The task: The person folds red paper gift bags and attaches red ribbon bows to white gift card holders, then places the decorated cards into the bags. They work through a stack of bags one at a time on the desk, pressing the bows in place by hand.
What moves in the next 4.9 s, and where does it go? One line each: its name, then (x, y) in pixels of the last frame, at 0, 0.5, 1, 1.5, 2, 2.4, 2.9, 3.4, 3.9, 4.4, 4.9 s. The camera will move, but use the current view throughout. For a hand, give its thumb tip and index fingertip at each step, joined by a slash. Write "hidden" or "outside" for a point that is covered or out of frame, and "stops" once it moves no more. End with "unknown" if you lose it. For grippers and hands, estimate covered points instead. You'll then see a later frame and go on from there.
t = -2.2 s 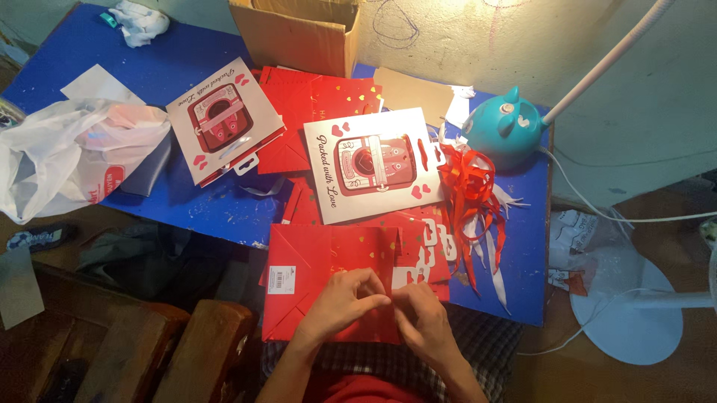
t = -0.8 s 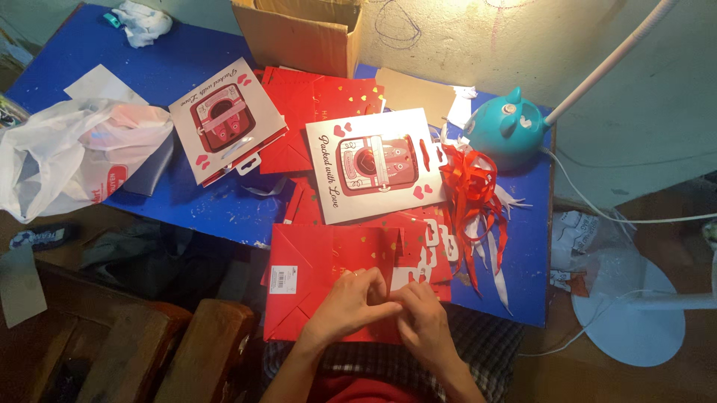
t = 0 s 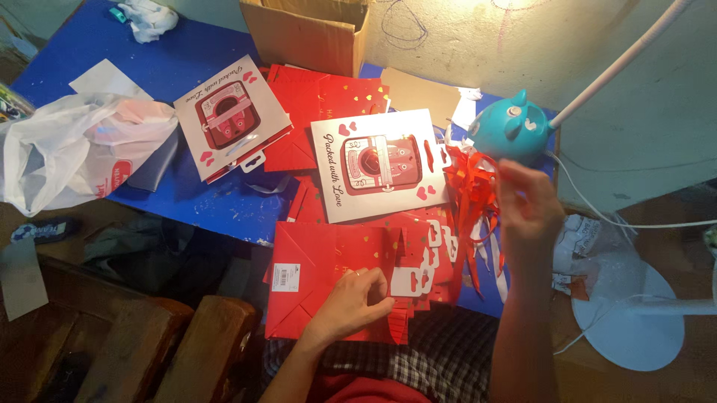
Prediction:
red gift bag with gold hearts and barcode label: (335, 279) (335, 279) (336, 280) (337, 282) (333, 292) (304, 310) (304, 310) (304, 310) hidden hidden hidden
white 'Packed with Love' gift bag: (381, 165) (381, 165) (381, 165) (378, 155) (360, 216) (347, 241) (346, 241) (340, 255) (335, 272) (328, 262) (328, 262)
red ribbon handle: (429, 156) (429, 156) (429, 156) (425, 141) (423, 217) (406, 249) (405, 242) (395, 263) (384, 285) (373, 281) (372, 283)
left hand: (390, 302)/(378, 295) (389, 304)/(378, 298) (395, 302)/(382, 296) (414, 305)/(402, 268) (409, 332)/(419, 311) (401, 287)/(402, 279) (405, 251)/(397, 248) (378, 278)/(374, 275) (379, 305)/(372, 305) (368, 292)/(359, 296) (386, 284)/(383, 270)
right hand: (502, 173)/(502, 163) (445, 241)/(445, 225) (419, 230)/(423, 213) (404, 226)/(421, 192) (386, 324)/(402, 279) (429, 293)/(442, 263) (400, 305)/(423, 263) (406, 296)/(411, 264) (384, 288)/(390, 279) (397, 284)/(390, 289) (395, 281)/(389, 275)

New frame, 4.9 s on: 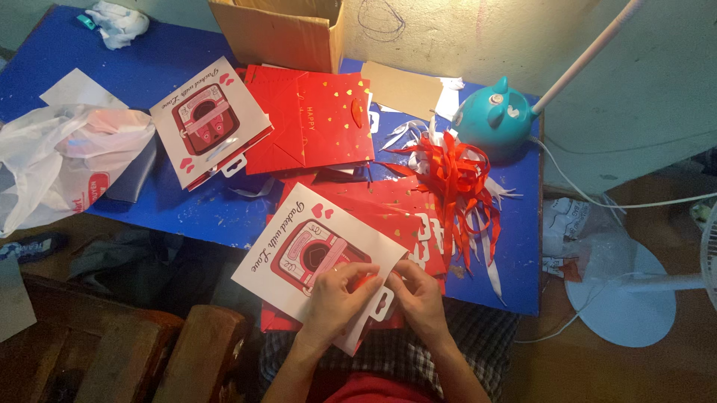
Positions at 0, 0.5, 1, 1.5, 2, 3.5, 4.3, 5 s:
red ribbon handle: (365, 280) (361, 287) (374, 280) (364, 292) (364, 297) (356, 296) (358, 293) (364, 269)
left hand: (379, 280)/(376, 266) (357, 261)/(355, 264) (376, 281)/(374, 276) (359, 274)/(361, 270) (361, 265)/(368, 263) (354, 265)/(356, 268) (361, 263)/(359, 263) (374, 274)/(367, 264)
right hand: (389, 276)/(383, 270) (388, 282)/(383, 277) (393, 290)/(389, 277) (397, 299)/(386, 291) (388, 286)/(381, 284) (388, 283)/(380, 276) stops

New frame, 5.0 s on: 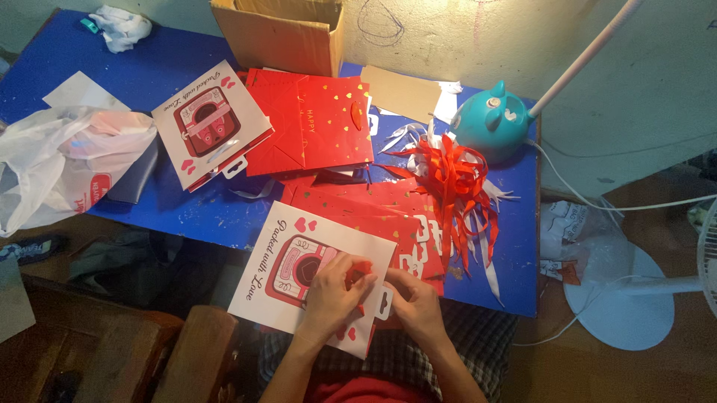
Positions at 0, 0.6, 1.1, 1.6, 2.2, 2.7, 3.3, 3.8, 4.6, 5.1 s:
white 'Packed with Love' gift bag: (314, 276) (314, 276) (316, 276) (316, 277) (339, 268) (335, 266) stops
red ribbon handle: (363, 271) (361, 286) (358, 284) (346, 289) (308, 248) (302, 250) (303, 248) (304, 248) (323, 250) (323, 253)
left hand: (373, 276)/(366, 266) (364, 283)/(372, 270) (363, 281)/(368, 269) (353, 267)/(353, 265) (410, 325)/(391, 284) (390, 298)/(374, 295) (385, 291)/(372, 290) (391, 292)/(377, 289) stops
right hand: (384, 286)/(379, 274) (382, 287)/(377, 275) (379, 293)/(377, 279) (402, 275)/(382, 276) (412, 275)/(412, 259) (405, 287)/(395, 274) (389, 298)/(391, 282) (394, 294)/(398, 285) (403, 282)/(403, 281) (396, 297)/(398, 281)

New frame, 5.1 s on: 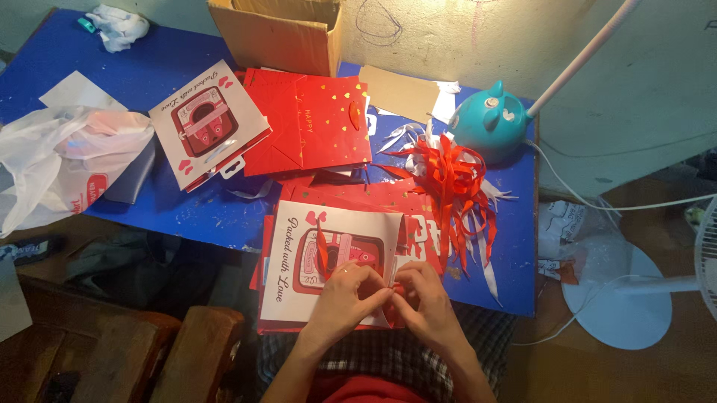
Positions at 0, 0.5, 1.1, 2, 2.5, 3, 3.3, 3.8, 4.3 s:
red ribbon handle: (322, 253) (319, 263) (324, 274) hidden hidden hidden (395, 289) hidden hidden
right hand: (395, 297)/(396, 281) (404, 283)/(405, 278) (406, 278)/(407, 274) (396, 289)/(400, 284) (396, 289)/(398, 284) (396, 289)/(398, 283) (402, 280)/(403, 274) (397, 290)/(401, 282) (396, 296)/(396, 280)

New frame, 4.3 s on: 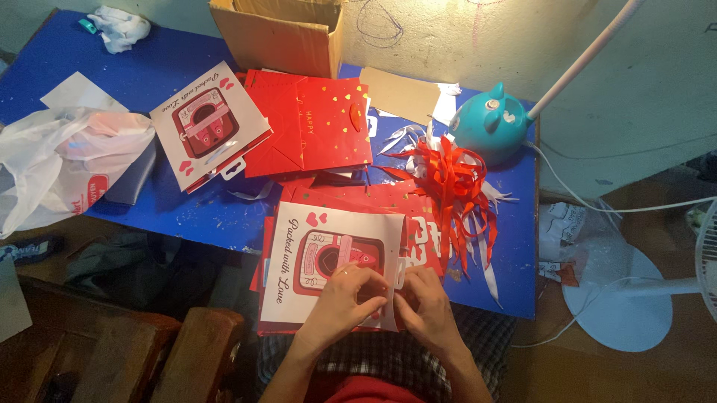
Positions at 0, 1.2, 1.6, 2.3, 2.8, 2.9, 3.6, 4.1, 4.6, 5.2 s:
white 'Packed with Love' gift bag: (336, 264) (337, 264) (337, 264) (335, 263) (333, 270) (335, 275) (351, 275) (355, 248) (345, 255) (347, 251)
red ribbon handle: hidden hidden hidden (391, 296) (379, 320) (382, 327) hidden hidden hidden hidden
left hand: (382, 301)/(379, 290) (378, 298)/(379, 294) (383, 293)/(379, 296) (384, 294)/(370, 292) (368, 311)/(358, 308) (371, 315)/(360, 312) (363, 326)/(356, 325) (393, 282)/(389, 267) (390, 275)/(381, 276) (390, 264)/(380, 265)
right hand: (396, 297)/(396, 282) (400, 298)/(398, 285) (401, 299)/(402, 289) (419, 285)/(413, 279) (416, 291)/(420, 255) (408, 295)/(417, 263) (423, 288)/(411, 302) (402, 295)/(394, 300) (406, 297)/(399, 287) (434, 183)/(439, 153)

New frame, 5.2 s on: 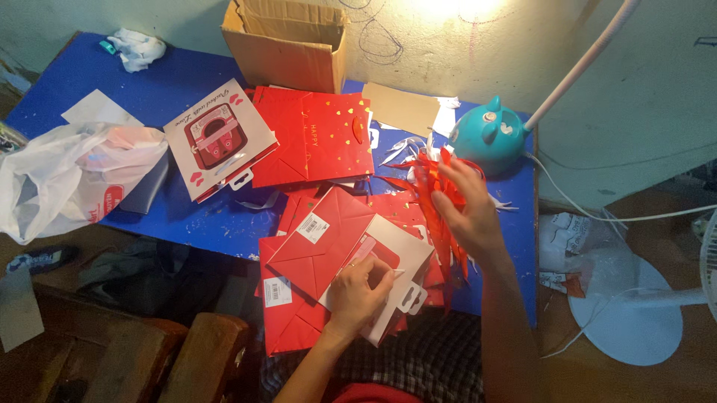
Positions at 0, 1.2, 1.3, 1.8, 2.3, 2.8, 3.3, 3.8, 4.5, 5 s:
white ribbon handle: (395, 275) (393, 284) (391, 285) (388, 282) (393, 277) (388, 269) (378, 261) (363, 259) (364, 248) (358, 244)
left hand: (393, 273)/(384, 275) (386, 295)/(389, 295) (383, 296)/(383, 294) (388, 286)/(389, 278) (402, 286)/(397, 275) (400, 284)/(396, 265) (396, 277)/(391, 258) (381, 260)/(390, 264) (397, 279)/(398, 274) (390, 271)/(393, 270)
right hand: (435, 193)/(440, 164) (399, 290)/(398, 284) (406, 289)/(400, 284) (405, 291)/(397, 284) (410, 288)/(402, 280) (408, 288)/(400, 288) (409, 288)/(402, 290) (407, 289)/(400, 289) (410, 289)/(403, 289) (410, 288)/(404, 282)

